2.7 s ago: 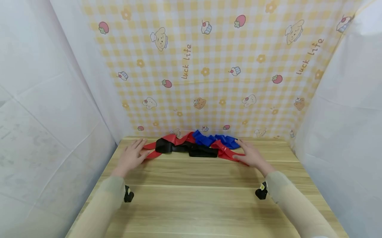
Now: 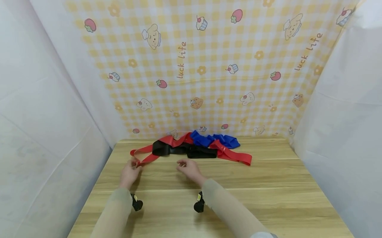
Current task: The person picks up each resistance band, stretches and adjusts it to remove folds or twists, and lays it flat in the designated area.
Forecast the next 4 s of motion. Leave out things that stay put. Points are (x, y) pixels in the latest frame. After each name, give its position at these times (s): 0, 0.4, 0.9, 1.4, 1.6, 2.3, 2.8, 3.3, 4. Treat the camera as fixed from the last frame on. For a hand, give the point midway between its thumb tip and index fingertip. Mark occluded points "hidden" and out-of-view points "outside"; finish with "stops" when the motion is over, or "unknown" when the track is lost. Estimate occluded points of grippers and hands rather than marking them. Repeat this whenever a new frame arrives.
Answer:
red resistance band: (149, 151) (149, 150) (150, 150) (150, 149) (155, 146) (168, 143) (177, 142) (190, 150) (200, 168)
left hand: (135, 166) (135, 166) (136, 163) (138, 149) (143, 146) (159, 137) (171, 144) (177, 166) (173, 189)
right hand: (175, 166) (171, 166) (168, 165) (167, 163) (166, 161) (161, 149) (172, 140) (185, 139) (210, 149)

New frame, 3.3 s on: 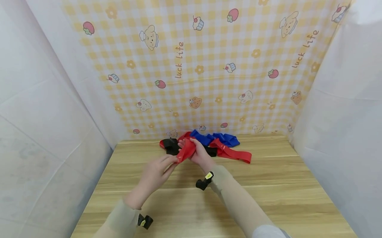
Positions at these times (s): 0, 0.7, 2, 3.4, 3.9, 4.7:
red resistance band: (189, 149) (200, 167) (196, 185) (196, 187) (195, 185) (190, 183)
left hand: (176, 165) (173, 188) (167, 199) (166, 197) (166, 200) (166, 205)
right hand: (184, 139) (209, 148) (217, 174) (219, 171) (215, 166) (206, 157)

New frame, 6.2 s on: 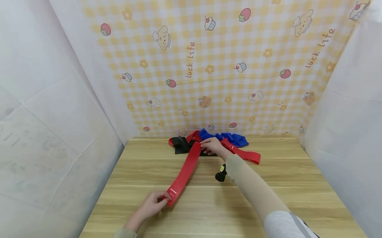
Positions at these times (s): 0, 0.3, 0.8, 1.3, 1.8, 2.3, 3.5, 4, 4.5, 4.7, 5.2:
red resistance band: (186, 173) (184, 172) (174, 170) (166, 169) (160, 172) (151, 174) (146, 173) (147, 172) (147, 169) stops
left hand: (167, 203) (167, 202) (163, 205) (157, 205) (155, 206) (151, 205) (147, 207) stops
right hand: (198, 145) (193, 143) (184, 143) (177, 144) (166, 147) (159, 151) (159, 157) (160, 159) (158, 160) (158, 159) (156, 166)

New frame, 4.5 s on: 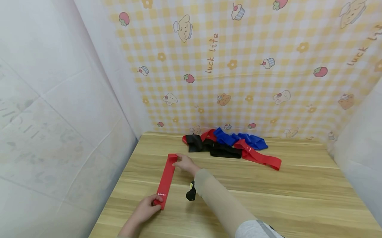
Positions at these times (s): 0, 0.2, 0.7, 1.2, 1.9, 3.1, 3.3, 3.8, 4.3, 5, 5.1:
red resistance band: (166, 178) (166, 178) (166, 176) (171, 181) (205, 197) stops
black resistance band: (198, 143) (198, 143) (198, 143) (198, 143) (198, 143) (205, 145) (207, 145) (213, 138) (213, 131) (223, 133) (225, 133)
left hand: (159, 206) (160, 207) (159, 206) (158, 208) (183, 169) (192, 154) (194, 151) (199, 137) (200, 128) (208, 129) (208, 131)
right hand: (172, 159) (172, 158) (170, 165) (185, 159) (204, 153) (206, 154) (205, 154) (201, 143) (201, 132) (212, 127) (215, 127)

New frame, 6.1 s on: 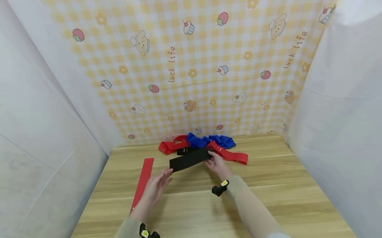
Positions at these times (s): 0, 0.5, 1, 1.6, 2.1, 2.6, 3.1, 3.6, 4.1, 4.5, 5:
black resistance band: (191, 159) (192, 173) (194, 178) (192, 184) (189, 183) (190, 184) (189, 184) (187, 180) (184, 181) (183, 178) (182, 178)
left hand: (165, 170) (161, 184) (160, 189) (158, 189) (154, 184) (155, 185) (153, 183) (151, 178) (148, 172) (148, 169) (148, 166)
right hand: (206, 152) (213, 162) (219, 168) (219, 174) (218, 177) (218, 176) (218, 178) (219, 180) (214, 181) (214, 180) (212, 185)

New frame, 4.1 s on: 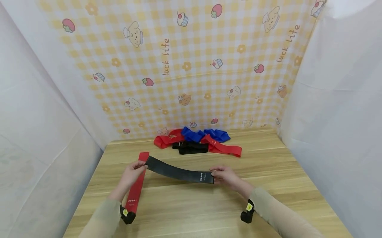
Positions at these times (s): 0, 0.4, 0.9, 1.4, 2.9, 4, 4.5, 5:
black resistance band: (179, 174) (178, 172) (177, 171) (172, 173) (161, 171) (154, 174) (153, 175) (152, 178)
left hand: (143, 166) (143, 163) (143, 160) (140, 157) (144, 144) (145, 143) (147, 145) (148, 149)
right hand: (209, 174) (208, 173) (207, 178) (199, 185) (171, 199) (151, 209) (146, 210) (145, 211)

